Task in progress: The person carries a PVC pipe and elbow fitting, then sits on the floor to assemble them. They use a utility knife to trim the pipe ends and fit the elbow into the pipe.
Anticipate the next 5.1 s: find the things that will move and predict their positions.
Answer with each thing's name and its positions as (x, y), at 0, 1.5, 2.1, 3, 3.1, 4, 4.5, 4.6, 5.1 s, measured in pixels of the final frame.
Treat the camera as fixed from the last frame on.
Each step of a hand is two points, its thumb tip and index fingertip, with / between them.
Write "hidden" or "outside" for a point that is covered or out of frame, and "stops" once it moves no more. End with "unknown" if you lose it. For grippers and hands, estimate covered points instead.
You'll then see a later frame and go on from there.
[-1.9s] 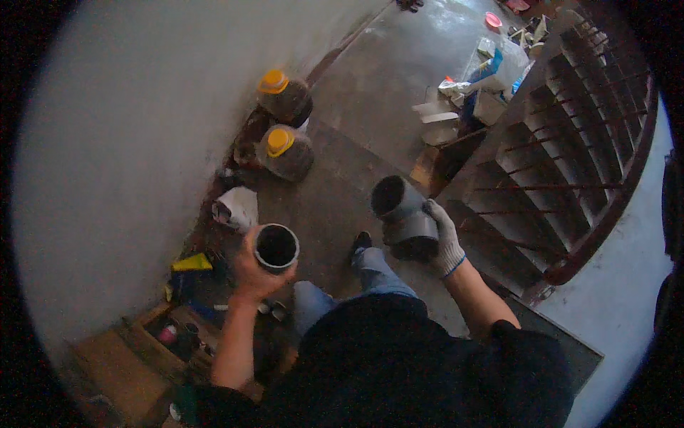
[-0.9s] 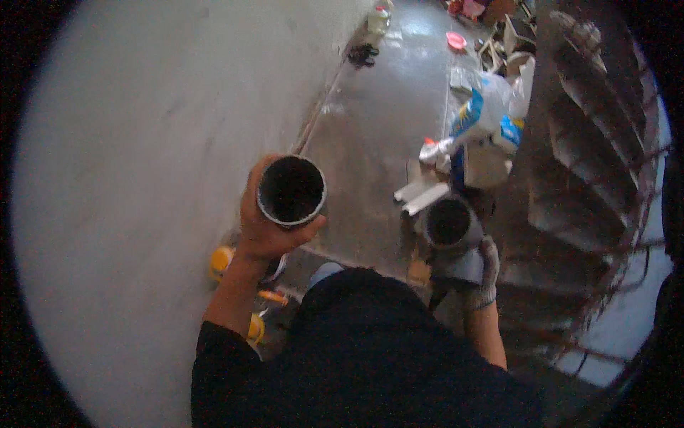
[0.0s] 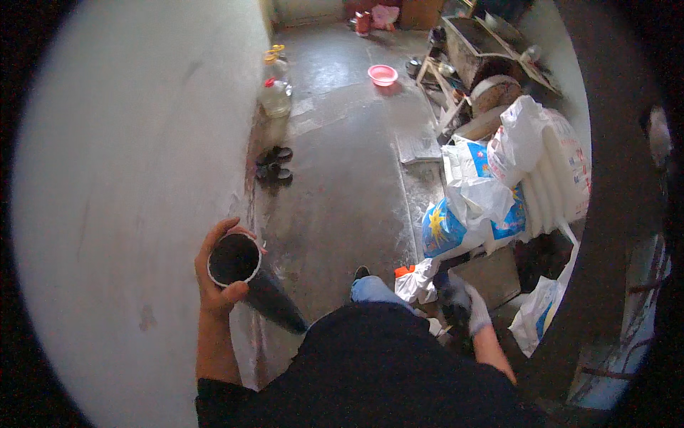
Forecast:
long gray PVC pipe: (265, 291) outside outside outside outside outside outside outside outside
gray PVC elbow fitting: (454, 303) outside outside outside outside outside outside stops
left hand: (245, 287)/(240, 224) outside outside outside outside outside outside outside outside
right hand: (466, 285)/(452, 285) (380, 12)/(381, 13) (407, 14)/(410, 18) (437, 23)/(437, 27) (440, 25)/(440, 30) (486, 30)/(488, 35) (515, 32)/(519, 36) (518, 32)/(522, 35) (527, 33)/(530, 35)

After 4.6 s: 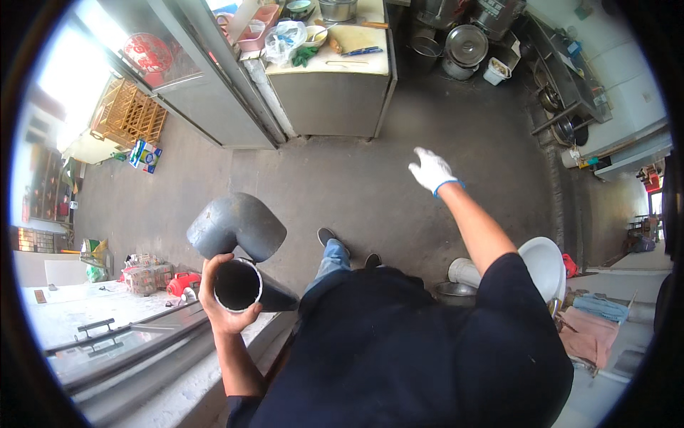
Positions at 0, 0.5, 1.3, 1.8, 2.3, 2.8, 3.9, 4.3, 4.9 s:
long gray PVC pipe: (262, 291) (204, 179) (138, 168) (101, 195) (104, 206) (103, 209) (161, 233) (177, 232) (173, 229)
gray PVC elbow fitting: (237, 224) (190, 146) (102, 165) (95, 181) (103, 200) (103, 203) (156, 227) (167, 236) (167, 242)
blue utility knife: (362, 51) (362, 51) (388, 71) (275, 118) (126, 155) (106, 187) (149, 216) (158, 224) (152, 230)
left hand: (262, 303)/(229, 257) (196, 182)/(175, 163) (95, 171)/(97, 175) (106, 186)/(94, 186) (110, 202)/(99, 203) (107, 205)/(98, 206) (155, 231)/(158, 239) (168, 229)/(172, 237) (164, 225)/(166, 231)
right hand: (411, 166)/(419, 149) (374, 82)/(376, 72) (391, 76)/(396, 72) (274, 118)/(277, 115) (122, 162)/(123, 163) (102, 195)/(106, 198) (152, 227)/(154, 224) (161, 233)/(163, 232) (153, 232)/(155, 236)

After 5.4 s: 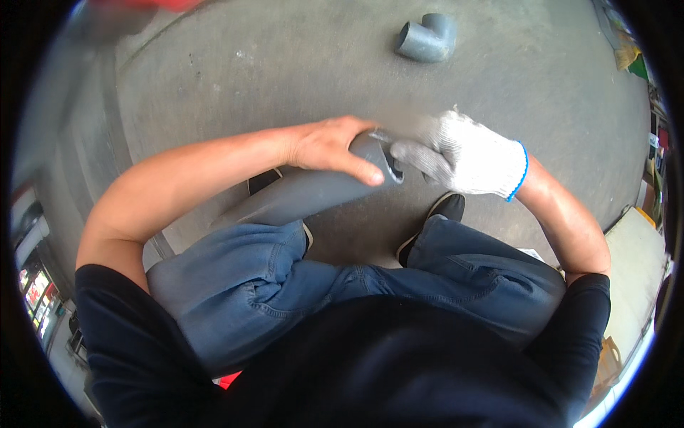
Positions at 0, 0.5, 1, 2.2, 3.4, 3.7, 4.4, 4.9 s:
long gray PVC pipe: (305, 190) (294, 214) (305, 203) (306, 200) (303, 183) (311, 181) (310, 182) (308, 186)
blue utility knife: (401, 141) (388, 158) hidden hidden hidden hidden hidden hidden
left hand: (379, 184)/(390, 142) (355, 217)/(371, 155) (374, 209)/(391, 148) (372, 210)/(403, 148) (367, 195)/(399, 144) (378, 188)/(404, 152) (376, 193)/(407, 150) (370, 201)/(402, 165)
right hand: (401, 150)/(393, 140) (391, 176)/(391, 159) (397, 203)/(409, 160) (400, 207)/(413, 175) (397, 199)/(410, 160) (399, 191)/(413, 149) (400, 193)/(417, 155) (398, 197)/(413, 155)

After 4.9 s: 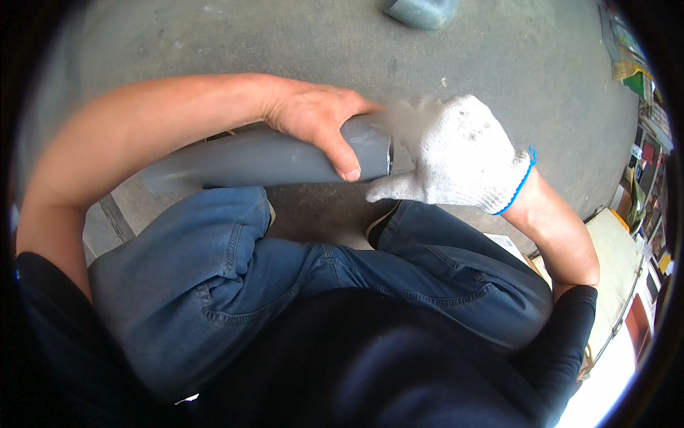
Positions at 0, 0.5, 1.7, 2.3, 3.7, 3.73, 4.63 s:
long gray PVC pipe: (273, 157) (275, 157) (330, 163) (326, 158) (273, 144) stops
left hand: (348, 179)/(385, 138) (348, 156)/(381, 133) (323, 183)/(364, 126) (322, 179)/(369, 125) (321, 165)/(363, 111) (321, 166)/(363, 113) (326, 171)/(372, 101)
right hand: (382, 176)/(404, 128) (384, 168)/(408, 149) (372, 197)/(396, 166) (373, 192)/(399, 162) (383, 176)/(402, 145) (384, 175)/(402, 142) (370, 157)/(384, 155)

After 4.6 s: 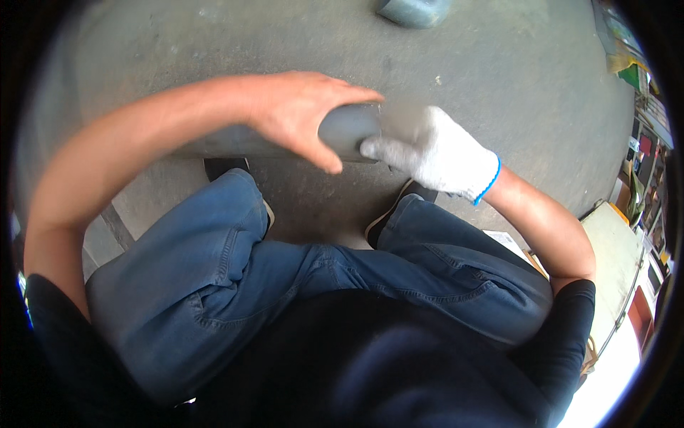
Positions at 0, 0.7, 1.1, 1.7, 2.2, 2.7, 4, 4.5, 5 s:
long gray PVC pipe: (267, 144) (330, 162) (326, 161) (325, 157) (323, 155) (323, 155) (268, 136) (319, 144) (319, 192)
blue utility knife: hidden hidden hidden hidden hidden hidden (436, 127) (421, 138) (377, 172)
left hand: (322, 167)/(367, 97) (317, 184)/(346, 127) (313, 183)/(343, 126) (311, 180)/(345, 125) (310, 180)/(345, 128) (310, 179)/(346, 123) (312, 154)/(346, 93) (314, 179)/(335, 117) (317, 221)/(337, 156)
right hand: (365, 152)/(380, 151) (359, 189)/(380, 164) (357, 191)/(385, 177) (356, 193)/(384, 178) (354, 188)/(383, 174) (353, 184)/(381, 157) (418, 108)/(411, 114) (402, 130)/(391, 118) (365, 208)/(386, 167)

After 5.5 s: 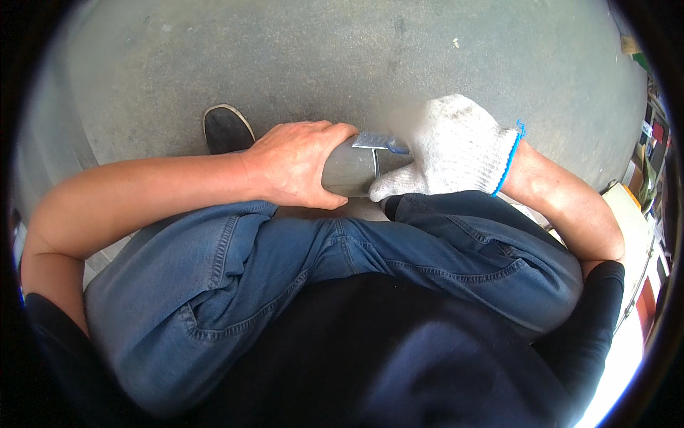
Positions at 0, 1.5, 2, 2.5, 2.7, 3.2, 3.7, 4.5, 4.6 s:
long gray PVC pipe: (337, 169) (327, 138) (282, 85) (222, 150) (229, 163) (232, 165) (238, 162) (238, 156) (238, 156)
blue utility knife: (392, 143) (398, 121) (471, 77) (434, 86) (413, 92) (390, 117) (390, 102) hidden hidden
left hand: (336, 198)/(348, 133) (341, 173)/(351, 100) (360, 56)/outside (326, 86)/(361, 85) (320, 107)/(356, 105) (320, 93)/(356, 112) (318, 88)/(353, 116) (316, 79)/(346, 119) (315, 78)/(345, 119)
right hand: (382, 187)/(406, 141) (380, 145)/(394, 115) (440, 16)/(424, 29) (451, 66)/(426, 58) (399, 140)/(412, 99) (382, 183)/(411, 112) (382, 181)/(411, 109) (377, 165)/(403, 122) (375, 161)/(399, 108)

